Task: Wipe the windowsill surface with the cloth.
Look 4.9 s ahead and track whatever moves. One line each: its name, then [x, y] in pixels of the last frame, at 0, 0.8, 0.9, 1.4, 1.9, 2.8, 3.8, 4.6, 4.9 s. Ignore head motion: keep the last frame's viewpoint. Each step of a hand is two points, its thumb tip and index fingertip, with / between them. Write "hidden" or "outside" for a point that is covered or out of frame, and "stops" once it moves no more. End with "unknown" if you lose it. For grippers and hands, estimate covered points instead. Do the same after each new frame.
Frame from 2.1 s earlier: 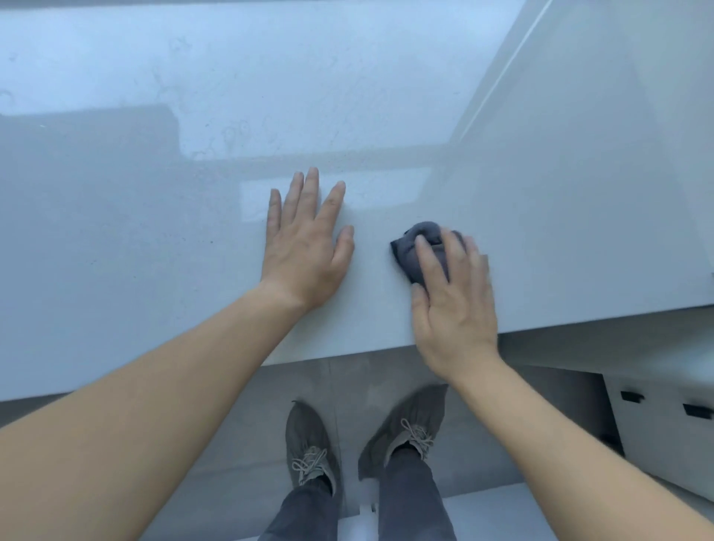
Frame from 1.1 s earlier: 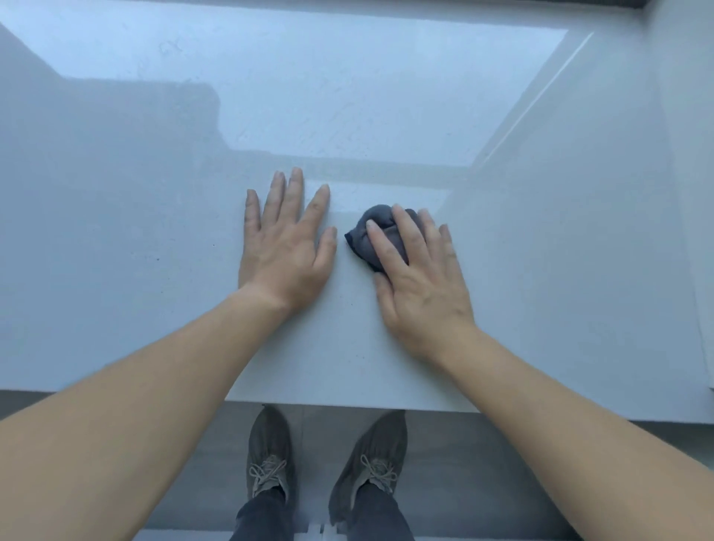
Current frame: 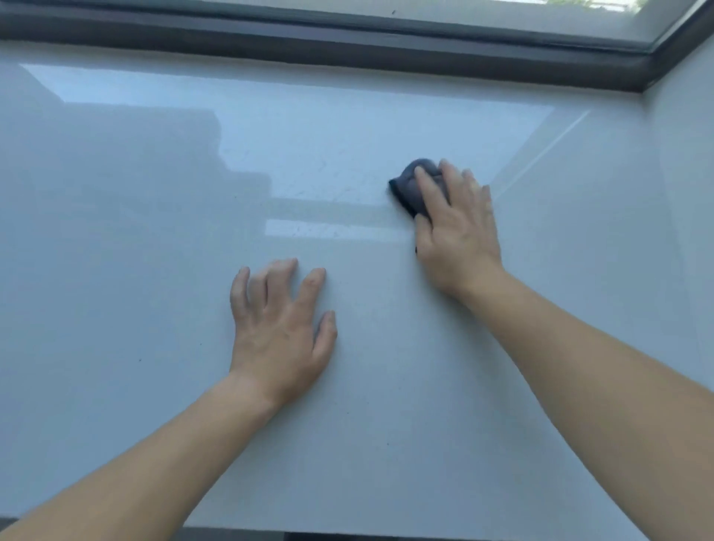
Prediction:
dark gray cloth: [422, 189] [387, 138] [436, 93] [454, 92] [507, 98] [467, 213] [464, 380] [490, 461] [598, 423]
left hand: [325, 314]/[314, 276] [337, 208]/[327, 168] [337, 209]/[328, 172] [361, 180]/[354, 143] [361, 189]/[354, 149] [372, 219]/[367, 185] [403, 306]/[391, 259] [451, 356]/[451, 308] [465, 365]/[455, 306]
right hand: [424, 219]/[423, 172] [395, 160]/[389, 117] [429, 117]/[442, 77] [457, 113]/[463, 76] [501, 116]/[515, 83] [462, 243]/[464, 203] [477, 418]/[461, 367] [486, 505]/[481, 447] [583, 457]/[604, 408]

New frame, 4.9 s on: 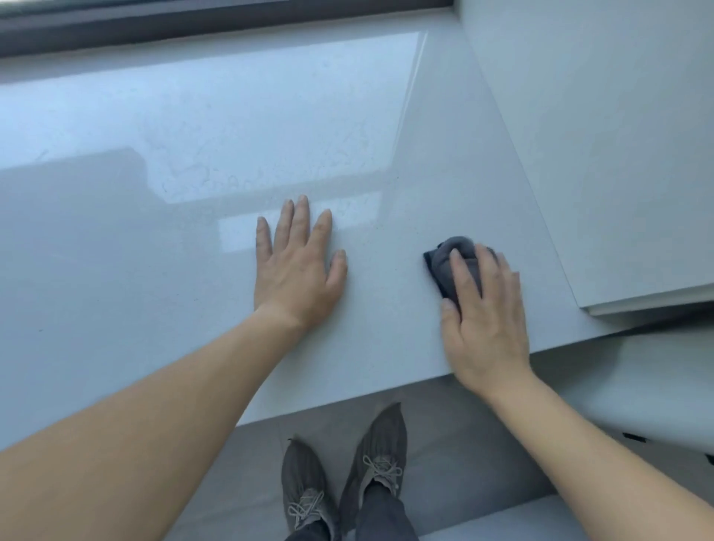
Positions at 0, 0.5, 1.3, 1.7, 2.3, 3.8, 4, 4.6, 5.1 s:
dark gray cloth: [459, 268] [415, 207] [382, 94] [387, 34] [436, 14] [482, 141] [459, 98] [471, 124] [488, 151]
left hand: [337, 250]/[323, 208] [333, 220]/[316, 193] [318, 108]/[305, 85] [323, 101]/[308, 72] [324, 101]/[307, 72] [323, 103]/[321, 95] [341, 134]/[339, 125] [374, 203]/[357, 168] [388, 235]/[372, 195]
right hand: [453, 299]/[461, 255] [413, 238]/[415, 193] [380, 120]/[381, 81] [377, 59]/[384, 20] [431, 30]/[443, 6] [461, 163]/[486, 140] [440, 116]/[464, 90] [453, 142]/[478, 118] [468, 169]/[500, 144]

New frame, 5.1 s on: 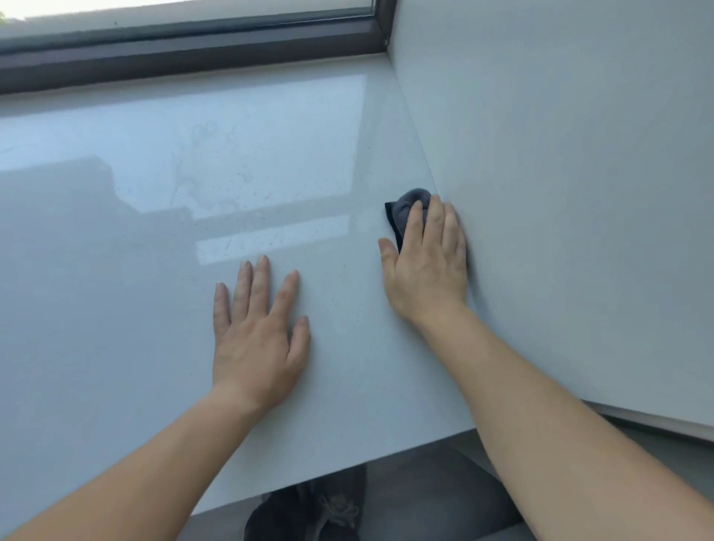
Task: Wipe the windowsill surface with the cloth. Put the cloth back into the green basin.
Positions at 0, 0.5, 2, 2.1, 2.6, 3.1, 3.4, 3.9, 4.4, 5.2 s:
dark gray cloth: [412, 218] [428, 303] [250, 466] [243, 470] outside hidden hidden hidden hidden outside
left hand: [298, 315]/[286, 267] [298, 318]/[286, 269] [229, 457]/[220, 414] [231, 457]/[218, 437] outside unknown
right hand: [389, 238]/[425, 208] [403, 326]/[433, 287] [259, 488]/[288, 438] [246, 494]/[268, 452] outside unknown

